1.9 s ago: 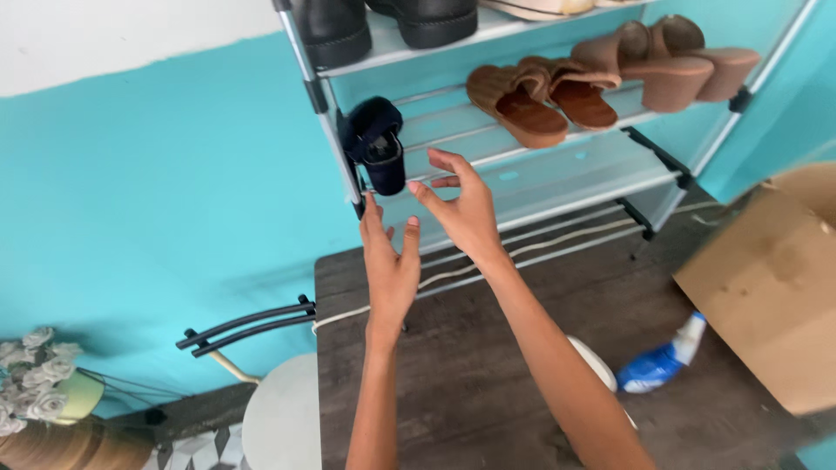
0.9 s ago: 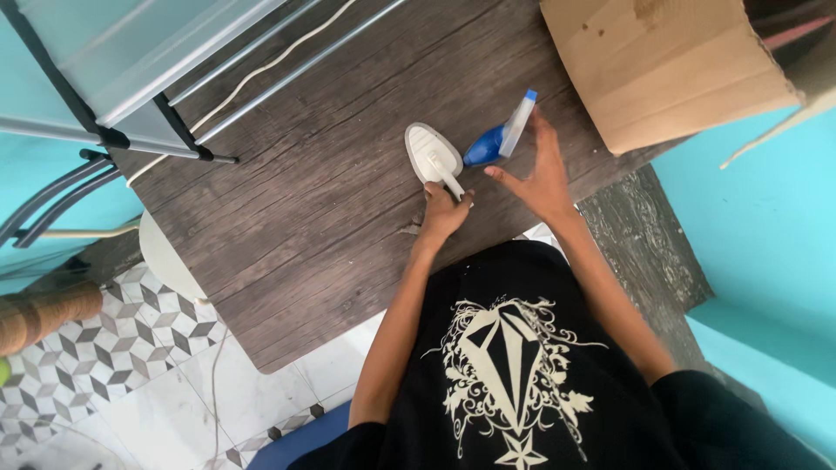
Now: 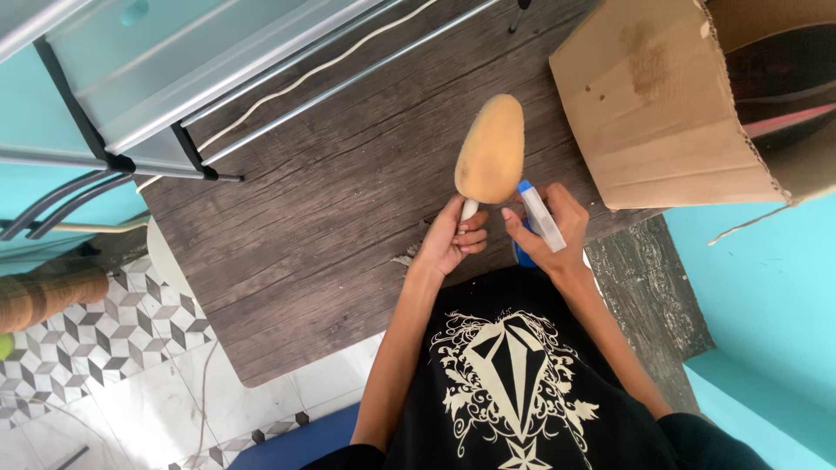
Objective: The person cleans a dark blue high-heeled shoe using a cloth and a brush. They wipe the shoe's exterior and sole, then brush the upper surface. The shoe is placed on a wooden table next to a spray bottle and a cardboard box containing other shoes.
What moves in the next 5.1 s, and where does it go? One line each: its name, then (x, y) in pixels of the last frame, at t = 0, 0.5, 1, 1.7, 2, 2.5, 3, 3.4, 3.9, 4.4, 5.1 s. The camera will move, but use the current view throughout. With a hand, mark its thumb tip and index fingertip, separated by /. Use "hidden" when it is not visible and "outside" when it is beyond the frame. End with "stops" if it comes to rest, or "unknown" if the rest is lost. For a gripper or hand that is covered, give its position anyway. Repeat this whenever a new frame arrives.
white-handled sponge brush: (490, 154) (497, 158) (481, 145) (478, 147) (476, 146) (472, 163) (455, 208) (461, 176) outside outside outside
blue spray bottle: (536, 228) (550, 234) (548, 228) (545, 223) (544, 219) (542, 216) (512, 160) (494, 164) stops
dark blue high-heeled shoe: hidden hidden hidden hidden hidden hidden hidden hidden (772, 5) (619, 57) (665, 14)
left hand: (468, 191)/(472, 211) (474, 194)/(480, 212) (462, 183)/(470, 203) (458, 185)/(471, 202) (456, 183)/(471, 199) (454, 192)/(465, 207) (442, 223)/(454, 240) (444, 199)/(454, 219) (562, 73)/(576, 102) (681, 9)/(714, 17) (692, 12)/outside
right hand: (505, 207)/(528, 200) (520, 200)/(543, 203) (519, 200)/(545, 207) (512, 199)/(533, 210) (511, 201)/(529, 209) (505, 195)/(526, 196) (484, 148)/(509, 130) (528, 170)/(561, 106) outside/(820, 2) (669, 19)/(655, 30) (666, 6)/outside

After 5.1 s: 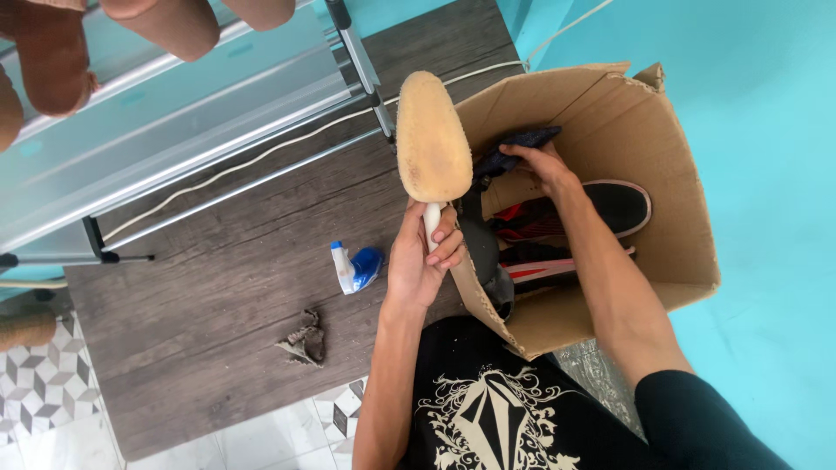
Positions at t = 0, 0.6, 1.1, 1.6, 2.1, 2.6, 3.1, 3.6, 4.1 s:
white-handled sponge brush: (432, 144) (359, 201) (192, 276) (243, 266) (245, 265) (276, 260) (302, 295) (307, 289) (341, 278)
dark blue high-heeled shoe: (512, 151) (544, 136) (308, 299) (257, 342) (250, 358) (203, 334) (248, 330) (245, 327) (280, 290)
left hand: (423, 199)/(444, 185) (347, 244)/(365, 236) (193, 315)/(210, 332) (224, 306)/(248, 303) (235, 305)/(260, 304) (215, 350)/(200, 336) (237, 352)/(225, 335) (230, 361)/(214, 350) (263, 325)/(261, 297)
right hand: (503, 150)/(516, 133) (542, 102)/(574, 77) (256, 228)/(280, 219) (223, 265)/(236, 245) (218, 342)/(227, 325) (269, 319)/(276, 309) (271, 344)/(284, 342) (272, 344)/(288, 338) (294, 326)/(312, 316)

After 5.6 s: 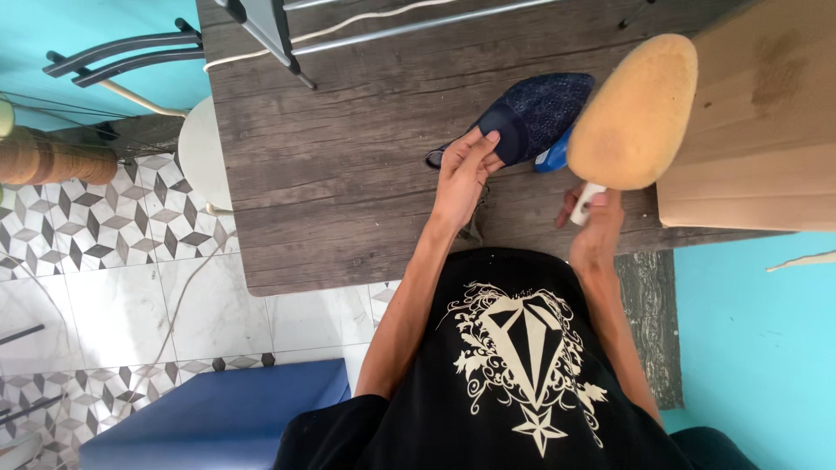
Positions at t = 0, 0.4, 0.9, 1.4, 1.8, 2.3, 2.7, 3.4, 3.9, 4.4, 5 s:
white-handled sponge brush: (632, 120) (580, 133) (542, 114) (539, 161) (519, 152) (511, 117) (522, 170) (533, 152) (526, 153) (546, 63) (552, 67)
dark blue high-heeled shoe: (520, 121) (511, 137) (504, 160) (491, 162) (476, 157) (505, 174) (479, 153) (487, 125) (472, 116) (507, 146) (507, 150)
left hand: (493, 134)/(507, 131) (468, 117)/(497, 150) (450, 119)/(511, 124) (449, 123)/(510, 132) (426, 119)/(487, 127) (436, 129)/(499, 140) (428, 130)/(490, 131) (433, 122)/(490, 117) (414, 128)/(468, 107) (455, 142)/(508, 136) (474, 150)/(513, 141)
right hand: (601, 189)/(580, 185) (595, 200)/(622, 182) (549, 171)/(556, 135) (543, 218)/(550, 189) (529, 211)/(534, 181) (523, 171)/(526, 138) (534, 220)/(538, 192) (546, 212)/(558, 185) (547, 219)/(558, 195) (570, 134)/(580, 113) (566, 141)/(578, 114)

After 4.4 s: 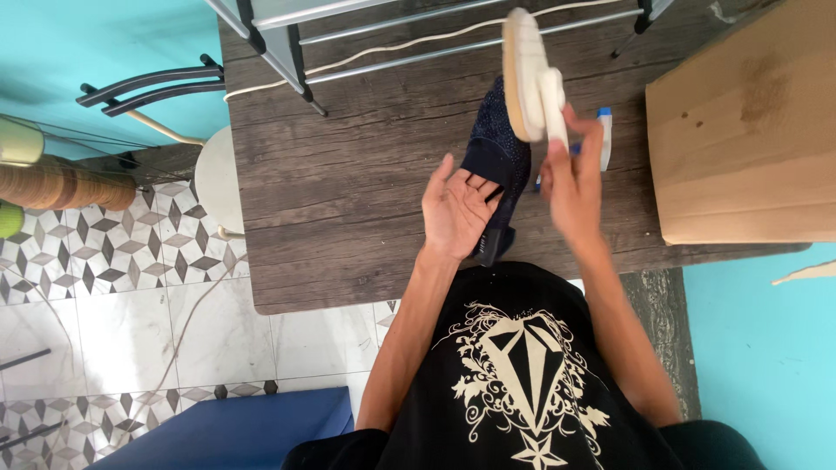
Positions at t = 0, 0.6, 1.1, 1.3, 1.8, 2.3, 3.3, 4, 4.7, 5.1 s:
white-handled sponge brush: (530, 81) (535, 84) (522, 167) (525, 92) (498, 184) (476, 134) (473, 190) (456, 184) (460, 163) (469, 171)
dark blue high-heeled shoe: (496, 157) (497, 161) (465, 140) (477, 153) (450, 157) (429, 161) (436, 163) (420, 154) (412, 168) (422, 175)
left hand: (448, 154)/(498, 149) (466, 162)/(503, 153) (425, 166)/(454, 142) (435, 162)/(472, 148) (402, 164)/(460, 146) (397, 170)/(443, 148) (405, 171)/(455, 164) (382, 161)/(441, 154) (372, 163)/(428, 153) (384, 169)/(421, 161)
right hand: (556, 144)/(564, 125) (551, 150)/(562, 126) (530, 224)/(548, 199) (539, 158)/(555, 130) (494, 242)/(515, 219) (473, 205)/(494, 179) (472, 249)/(489, 223) (457, 244)/(476, 216) (453, 228)/(473, 199) (464, 226)/(476, 196)

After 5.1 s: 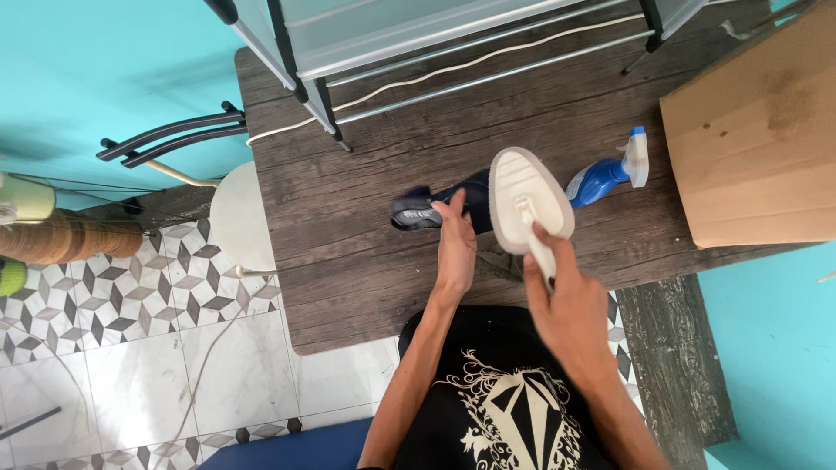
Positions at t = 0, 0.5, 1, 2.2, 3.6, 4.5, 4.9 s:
white-handled sponge brush: (529, 204) (516, 193) (510, 167) (527, 250) (504, 254) (509, 193) (500, 208)
dark blue high-heeled shoe: (465, 205) (459, 213) (477, 227) (488, 212) (468, 183) (478, 200) (471, 211)
left hand: (433, 204)/(458, 191) (445, 204)/(472, 198) (445, 207)/(480, 203) (484, 188)/(490, 185) (465, 175)/(464, 202) (484, 185)/(482, 182) (463, 185)/(484, 185)
right hand: (528, 258)/(538, 228) (515, 250)/(528, 217) (516, 210)/(526, 179) (562, 298)/(561, 271) (533, 306)/(533, 281) (533, 242)/(534, 218) (523, 258)/(526, 234)

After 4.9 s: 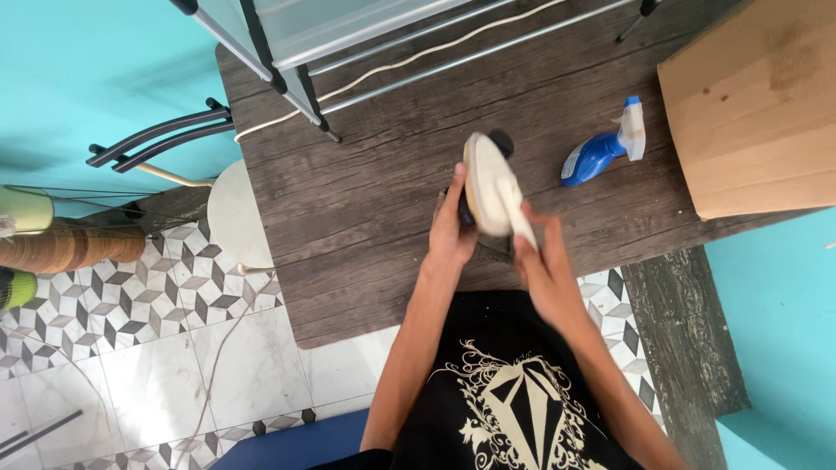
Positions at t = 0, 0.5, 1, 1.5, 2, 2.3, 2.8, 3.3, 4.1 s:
white-handled sponge brush: (494, 188) (517, 150) (491, 227) (491, 175) (509, 143) (496, 231) (521, 174) (525, 147) (527, 166)
dark blue high-heeled shoe: (466, 193) (484, 160) (474, 143) (457, 133) (479, 160) (467, 140) (479, 150) (485, 162) (482, 164)
left hand: (455, 167)/(478, 166) (473, 198)/(466, 173) (447, 169)/(456, 167) (441, 167)/(453, 158) (474, 185)/(466, 177) (455, 171)/(450, 172) (475, 176)/(471, 154) (476, 181)/(456, 173) (467, 177)/(456, 173)
right hand: (520, 236)/(522, 213) (540, 191)/(544, 168) (515, 272)/(518, 242) (498, 235)/(506, 201) (542, 179)/(543, 161) (521, 282)/(523, 256) (538, 228)/(548, 201) (548, 189)/(550, 173) (546, 219)/(549, 199)

